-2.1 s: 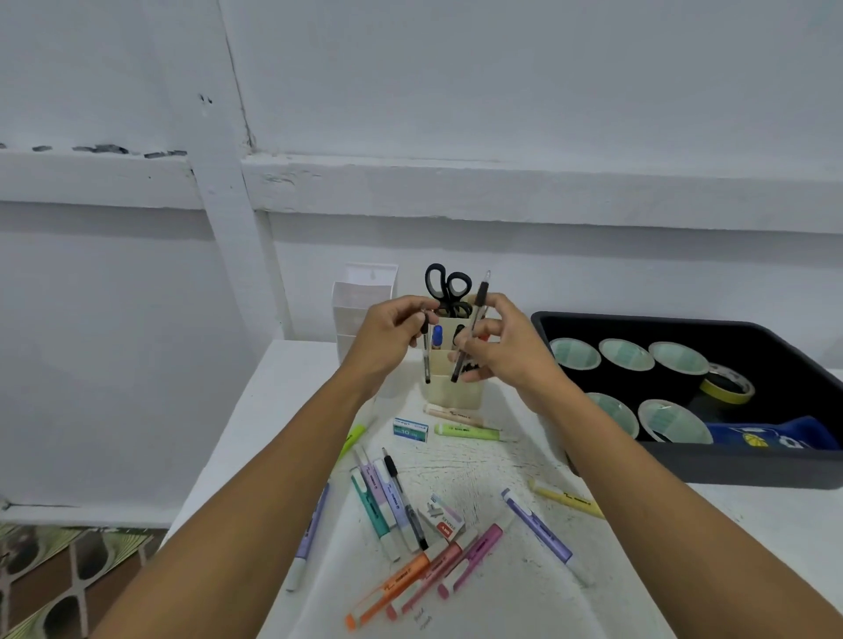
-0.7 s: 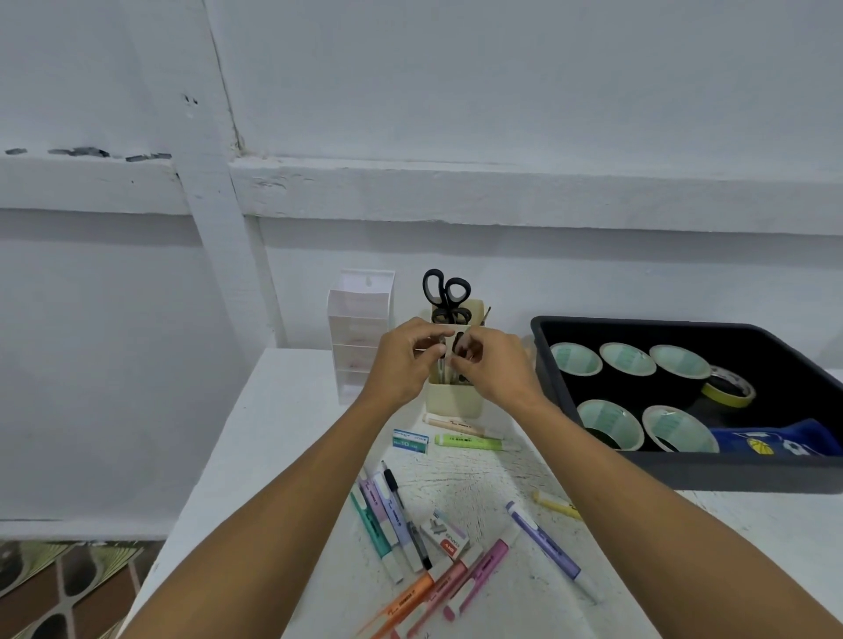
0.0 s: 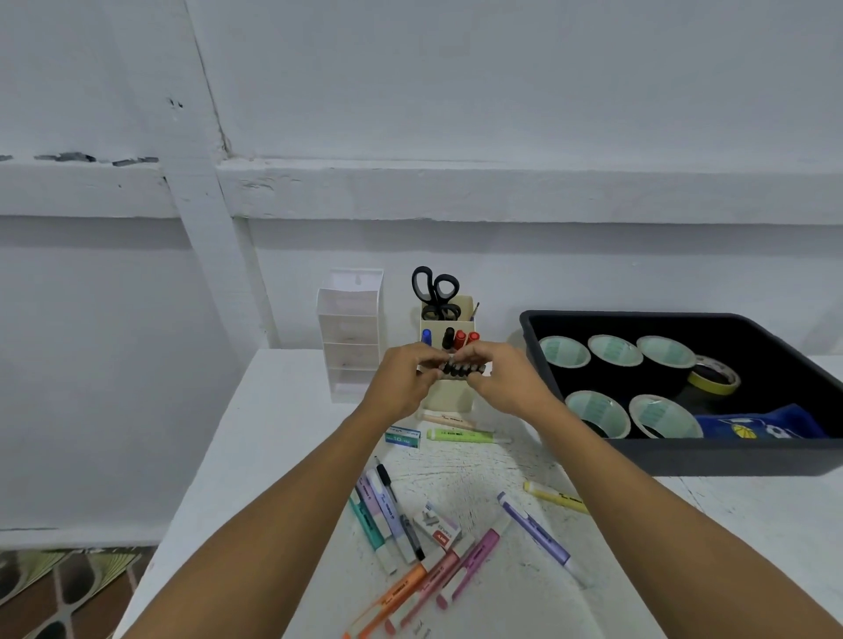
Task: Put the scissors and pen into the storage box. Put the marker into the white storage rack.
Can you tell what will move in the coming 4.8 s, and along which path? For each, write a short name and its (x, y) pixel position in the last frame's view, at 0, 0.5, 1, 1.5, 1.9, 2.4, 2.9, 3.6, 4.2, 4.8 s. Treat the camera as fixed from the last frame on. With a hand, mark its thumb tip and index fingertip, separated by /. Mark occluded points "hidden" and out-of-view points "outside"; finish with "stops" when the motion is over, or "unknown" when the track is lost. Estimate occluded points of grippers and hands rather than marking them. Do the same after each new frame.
black ballpoint pen: (399, 509) (399, 509) (399, 509) (412, 490) (428, 437) (423, 355) (434, 371) stops
peach highlighter: (448, 420) (448, 420) (448, 420) (448, 420) (448, 420) (448, 420) (448, 420) (448, 420) (448, 420) (433, 436)
light green highlighter: (464, 436) (464, 436) (464, 436) (464, 436) (464, 436) (464, 436) (464, 436) (464, 436) (464, 436) (443, 445)
left hand: (439, 371)/(449, 355) (403, 385)/(410, 366) (331, 428)/(334, 421) (370, 423)/(373, 420) (408, 383)/(415, 390) (411, 325)/(425, 319) (423, 368)/(432, 356) (428, 379)/(438, 357) (399, 427)/(404, 421) (387, 440)/(391, 427)
right hand: (469, 375)/(452, 360) (455, 381)/(442, 374) (386, 481)/(381, 474) (400, 455)/(396, 440) (434, 450)/(432, 434) (485, 429)/(473, 432) (497, 409)/(485, 401) (479, 386)/(468, 358) (495, 444)/(476, 433) (467, 437)/(457, 418)

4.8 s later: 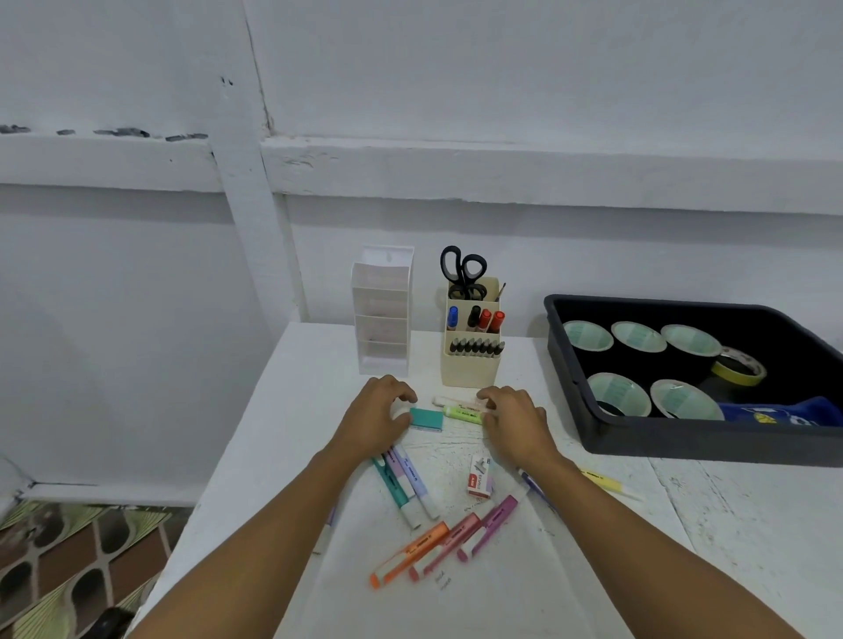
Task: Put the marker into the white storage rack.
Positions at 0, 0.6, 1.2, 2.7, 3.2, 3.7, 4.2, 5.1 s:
peach highlighter: (458, 404) (463, 393) (387, 362) (384, 284) (388, 285) stops
light green highlighter: (466, 415) (474, 422) (440, 390) (398, 285) stops
pastel yellow highlighter: (603, 482) hidden hidden hidden hidden hidden hidden (522, 469)
coral pink highlighter: (445, 545) (445, 545) (445, 545) (445, 545) (445, 545) (445, 545) (445, 545) (452, 508)
violet highlighter: (533, 485) (533, 485) (533, 485) (533, 485) (533, 485) (533, 485) (533, 485) (499, 454)
orange highlighter: (411, 553) (411, 553) (411, 553) (411, 553) (411, 553) (411, 553) (411, 553) (429, 508)
left hand: (412, 409)/(416, 397) (434, 378)/(439, 374) (383, 346)/(389, 336) (381, 288)/(392, 281) (380, 298)/(393, 279) (385, 307)/(392, 266) (389, 410)/(393, 400) (459, 503)/(439, 468)
right hand: (489, 410)/(479, 393) (486, 405)/(475, 398) (443, 394)/(432, 379) (399, 292)/(399, 271) (414, 297)/(406, 284) (432, 309)/(415, 284) (543, 446)/(524, 436) (508, 467)/(523, 469)

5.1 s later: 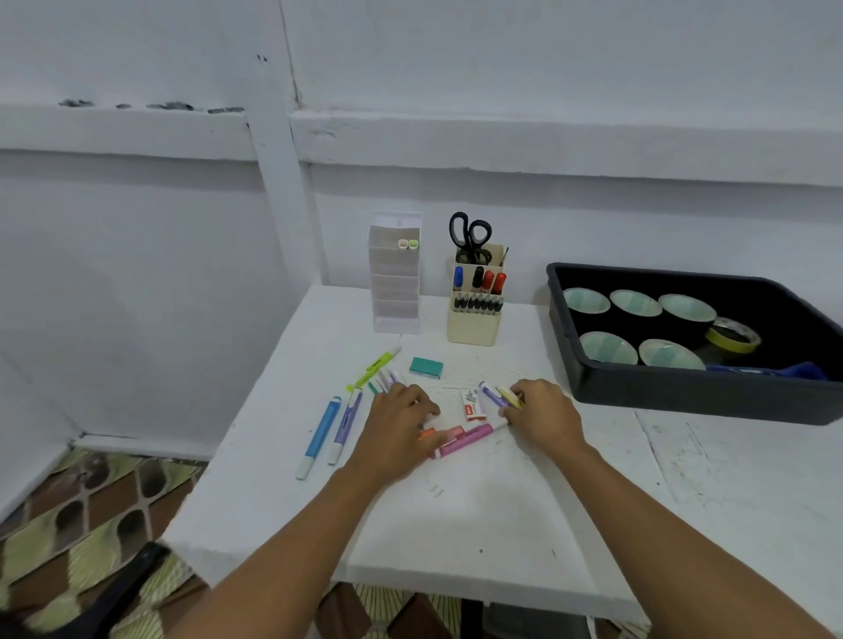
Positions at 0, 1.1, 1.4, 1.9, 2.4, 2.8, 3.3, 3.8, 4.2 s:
pastel yellow highlighter: (508, 397) (448, 373) (434, 375) (425, 340) (390, 201) (391, 229) (394, 245) stops
lilac highlighter: (385, 382) (385, 382) (385, 382) (396, 374) (346, 195) (375, 235) (386, 245) stops
pale periwinkle highlighter: (394, 378) (394, 378) (394, 378) (394, 378) (394, 378) (394, 378) (394, 378) (400, 389) (378, 333)
coral pink highlighter: (448, 435) (430, 444) stops
orange highlighter: (428, 433) (403, 445) stops
left hand: (454, 431)/(439, 405) (394, 376)/(382, 358) (405, 378)/(388, 359) (408, 355)/(396, 337) (362, 206)/(346, 194) (377, 241)/(377, 236) (374, 254)/(385, 237) (362, 298)/(368, 288) (386, 334)/(384, 336)
right hand: (501, 408)/(515, 410) (433, 350)/(435, 343) (427, 345)/(431, 344) (425, 317)/(431, 306) (394, 195)/(399, 184) (391, 236)/(390, 223) (401, 251)/(398, 237) (396, 375)/(404, 363) (386, 350)/(397, 341)

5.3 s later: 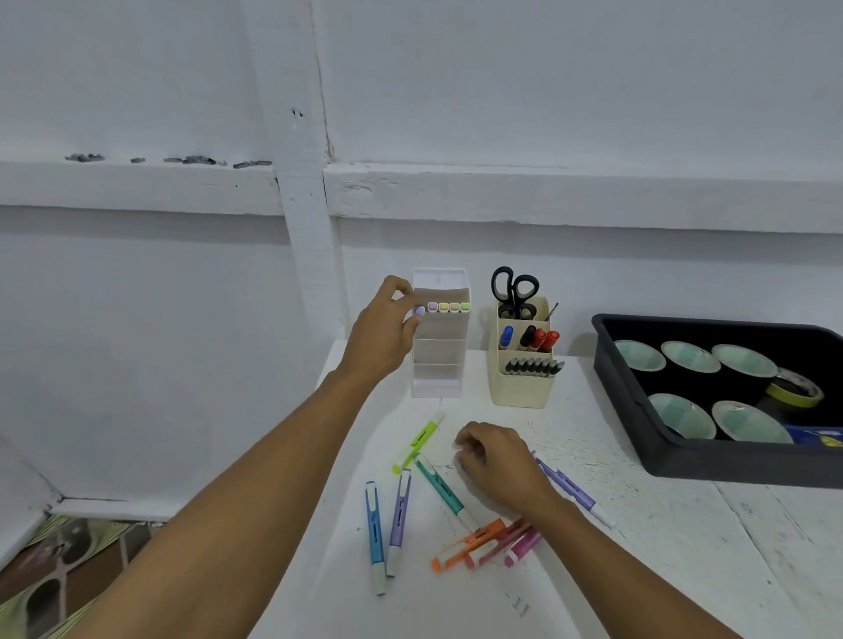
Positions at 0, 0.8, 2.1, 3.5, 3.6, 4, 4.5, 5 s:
coral pink highlighter: (498, 543) (498, 543) (481, 493) (451, 333) stops
magenta highlighter: (524, 545) (524, 545) (526, 501) (463, 332) stops
orange highlighter: (470, 544) (470, 544) (470, 544) (470, 544) (470, 544) (470, 544) (470, 544) (473, 482)
left hand: (419, 306)/(425, 303) (412, 416)/(406, 414) (473, 494)/(476, 476) (447, 339)/(460, 320) (448, 341)/(461, 320) (440, 345)/(457, 324) (433, 409)/(425, 398) (452, 478)/(431, 468)
right hand: (459, 450)/(455, 442) (464, 461)/(461, 451) (511, 501)/(513, 495) (464, 338)/(458, 320) (465, 340)/(457, 325) (476, 340)/(461, 330) (465, 457)/(456, 444) (481, 484)/(474, 464)

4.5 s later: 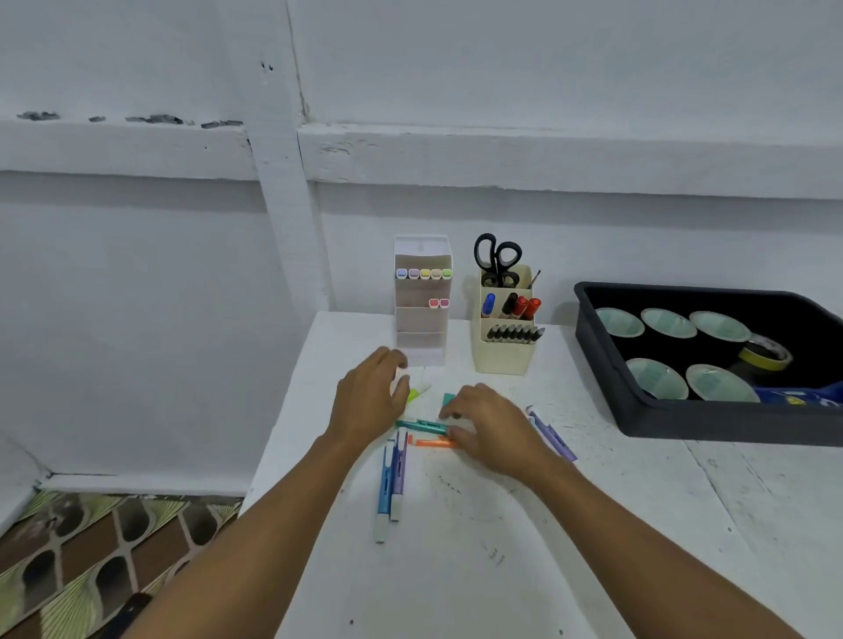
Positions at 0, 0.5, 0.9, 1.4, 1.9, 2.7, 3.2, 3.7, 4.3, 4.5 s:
blue highlighter: (385, 487) (385, 487) (394, 492) (392, 402) (401, 286) (413, 303) stops
violet highlighter: (555, 440) (555, 440) (536, 429) (483, 398) (436, 285) (423, 303) stops
teal highlighter: (428, 427) (428, 427) (428, 427) (428, 427) (428, 427) (428, 427) (428, 427) (435, 420) (400, 328) (408, 312)
orange highlighter: (440, 443) (453, 446) (472, 458) (472, 458) (472, 458) (472, 458) (472, 458) (448, 440) (456, 324) (455, 311)
left hand: (414, 376)/(406, 366) (433, 442)/(412, 434) (416, 447)/(413, 436) (405, 374)/(404, 362) (404, 294)/(408, 275) (406, 308)/(412, 292) (409, 352)/(408, 330) (417, 412)/(414, 402) (386, 325)/(390, 304) (403, 314)/(412, 295)
right hand: (445, 422)/(437, 410) (461, 447)/(455, 429) (535, 430)/(528, 431) (478, 366)/(480, 350) (432, 293)/(433, 280) (431, 304)/(423, 301) (444, 359)/(433, 345) (452, 442)/(453, 430) (456, 321)/(462, 307) (451, 317)/(456, 308)

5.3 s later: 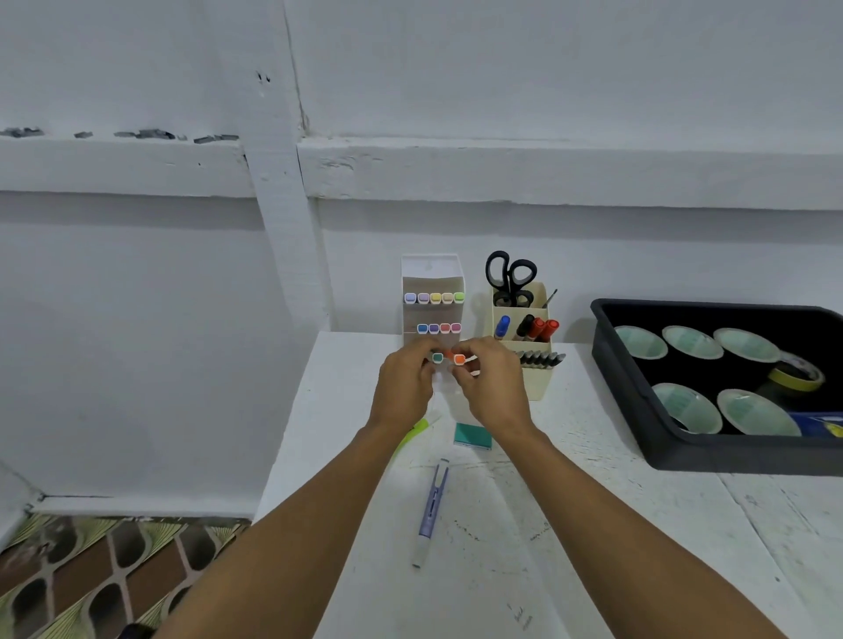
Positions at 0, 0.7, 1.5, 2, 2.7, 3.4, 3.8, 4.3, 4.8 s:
neon yellow-green highlighter: (415, 431) (415, 431) (415, 431) (415, 433) (396, 375) (424, 359) stops
purple highlighter: (431, 511) (431, 511) (431, 511) (427, 522) (450, 385) (436, 357) stops
small red and white box: (541, 481) (541, 481) (541, 481) (541, 481) (541, 481) hidden hidden hidden (541, 464)
left hand: (434, 358)/(443, 345) (435, 365)/(442, 341) (418, 413)/(413, 402) (404, 438)/(400, 430) (392, 364)/(386, 342) (423, 357)/(427, 340) (416, 368)/(422, 340) (418, 385)/(411, 349) (426, 450)/(424, 436)
right hand: (452, 363)/(448, 348) (458, 372)/(445, 343) (459, 418)/(444, 408) (430, 496)/(446, 465) (464, 379)/(466, 367) (433, 362)/(424, 341) (431, 355)/(430, 340) (459, 385)/(453, 369) (516, 464)/(530, 433)

